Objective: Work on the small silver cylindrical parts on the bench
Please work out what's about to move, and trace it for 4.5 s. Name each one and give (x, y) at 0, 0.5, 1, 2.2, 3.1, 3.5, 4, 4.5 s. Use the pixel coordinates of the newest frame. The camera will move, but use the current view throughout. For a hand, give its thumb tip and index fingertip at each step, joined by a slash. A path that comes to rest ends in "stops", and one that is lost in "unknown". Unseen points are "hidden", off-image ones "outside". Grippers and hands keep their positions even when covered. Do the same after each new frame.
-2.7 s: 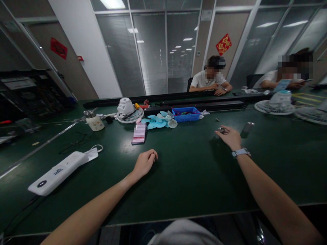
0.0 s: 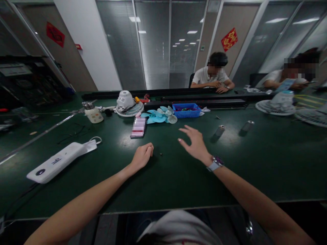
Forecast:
small silver cylinder: (220, 131) (220, 131) (220, 131) (222, 129) (169, 156) (168, 155) (206, 126) (223, 130)
tiny dark screw: (161, 154) (193, 136) (221, 121) hidden hidden (161, 145) (159, 152) (159, 152)
left hand: (151, 148)/(152, 155) (151, 148)/(152, 156) (152, 149)/(152, 157) (153, 149)/(152, 157) (168, 154)/(169, 150) (158, 146)/(160, 145) (156, 146)/(158, 142) (150, 145)/(156, 145)
right hand: (182, 140)/(182, 128) (167, 155)/(160, 154) (223, 122)/(222, 120) (216, 129)/(221, 125) (165, 163)/(164, 156) (165, 164)/(163, 153) (199, 127)/(200, 125) (213, 128)/(228, 120)

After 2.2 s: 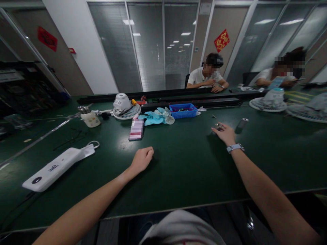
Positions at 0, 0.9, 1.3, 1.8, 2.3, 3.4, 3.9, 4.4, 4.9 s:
small silver cylinder: (218, 128) (168, 157) (166, 156) (202, 126) (219, 129) (219, 129) (219, 129) (214, 127) (165, 154)
tiny dark screw: hidden hidden (159, 147) (159, 154) stops
left hand: (152, 151)/(151, 159) (167, 154)/(168, 151) (157, 148)/(159, 146) (155, 147)/(157, 143) (149, 147)/(155, 146) (151, 148)/(156, 148) (151, 148)/(156, 148) (155, 149)/(158, 149) (165, 156)/(167, 151)
right hand: (213, 128)/(218, 124) (164, 164)/(163, 157) (164, 165)/(162, 154) (196, 127)/(197, 125) (210, 128)/(223, 119) (221, 124)/(219, 121) (221, 124)/(220, 122) (206, 128)/(209, 123) (164, 161)/(163, 144)

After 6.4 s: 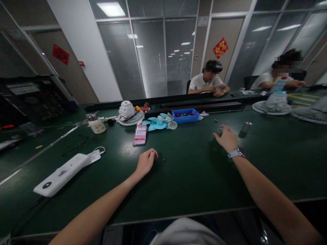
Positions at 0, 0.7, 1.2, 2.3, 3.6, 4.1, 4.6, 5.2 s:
small silver cylinder: (220, 132) (220, 132) (220, 132) (220, 132) (170, 160) (190, 139) (218, 133) (217, 135)
tiny dark screw: (164, 160) (195, 137) (215, 122) hidden hidden (163, 155) (162, 157) hidden
left hand: (153, 153)/(157, 158) (152, 154)/(153, 159) (153, 154)/(154, 160) (153, 154)/(154, 161) (170, 157)/(171, 156) (160, 156)/(162, 155) (159, 152)/(160, 151) (155, 150)/(156, 151)
right hand: (214, 132)/(220, 126) (168, 163)/(162, 163) (219, 126)/(217, 122) (219, 130)/(219, 128) (167, 168)/(167, 161) (186, 143)/(187, 138) (213, 134)/(221, 129) (166, 165)/(160, 162)

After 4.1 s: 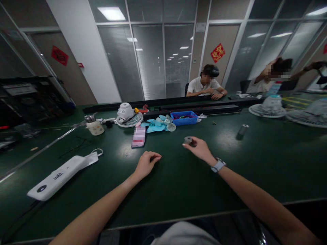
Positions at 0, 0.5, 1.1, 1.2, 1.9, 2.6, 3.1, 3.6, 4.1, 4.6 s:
small silver cylinder: (188, 141) (216, 135) (215, 136) (215, 136) (215, 136) (215, 136) (207, 135) (167, 162) (168, 163) (215, 136)
left hand: (159, 158)/(161, 157) (157, 154)/(159, 153) (154, 152)/(154, 153) (154, 152)/(154, 153) (155, 152)/(155, 153) (156, 153)/(156, 154) (161, 156)/(160, 154) (167, 162)/(170, 158) (160, 159)/(162, 157) (156, 154)/(158, 152)
right hand: (185, 145)/(186, 140) (211, 136)/(219, 131) (165, 167)/(158, 164) (166, 165)/(161, 164) (217, 132)/(214, 128) (217, 131)/(215, 129) (200, 137)/(204, 132) (165, 172)/(165, 161) (165, 171)/(165, 161) (210, 137)/(214, 133)

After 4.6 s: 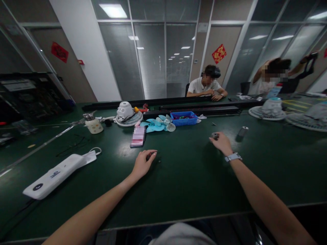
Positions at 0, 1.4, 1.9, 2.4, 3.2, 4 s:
small silver cylinder: (215, 137) hidden (214, 138) (214, 138) (211, 137) (167, 163)
left hand: (155, 154)/(157, 152) (151, 154)/(154, 156) (152, 155)/(154, 157) (152, 155)/(155, 157) (155, 156)/(158, 156) (166, 160)/(167, 159)
right hand: (210, 138)/(214, 134) (205, 133)/(201, 131) (216, 133)/(213, 130) (217, 133)/(215, 130) (204, 138)/(208, 134) (164, 171)/(163, 153)

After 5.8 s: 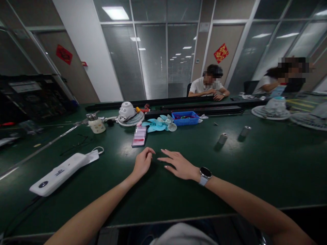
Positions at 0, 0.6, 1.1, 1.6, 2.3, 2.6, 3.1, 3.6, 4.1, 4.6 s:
small silver cylinder: (223, 139) (223, 139) (223, 139) (223, 139) (223, 139) (223, 137) (192, 140) (169, 161) (169, 161) (216, 135)
left hand: (150, 154)/(155, 154) (151, 155)/(155, 155) (152, 155)/(156, 156) (152, 155)/(156, 156) (153, 156)/(157, 157) (154, 156)/(158, 157) (157, 155)/(160, 154) (168, 159)/(170, 155) (160, 156)/(162, 155) (162, 161)/(161, 156)
right hand: (167, 166)/(160, 158) (190, 144)/(184, 141) (223, 133)/(221, 130) (225, 132)/(222, 129) (223, 133)/(224, 131) (218, 139)/(224, 136) (189, 144)/(191, 137) (166, 168)/(166, 159) (166, 169)/(166, 159) (209, 136)/(214, 134)

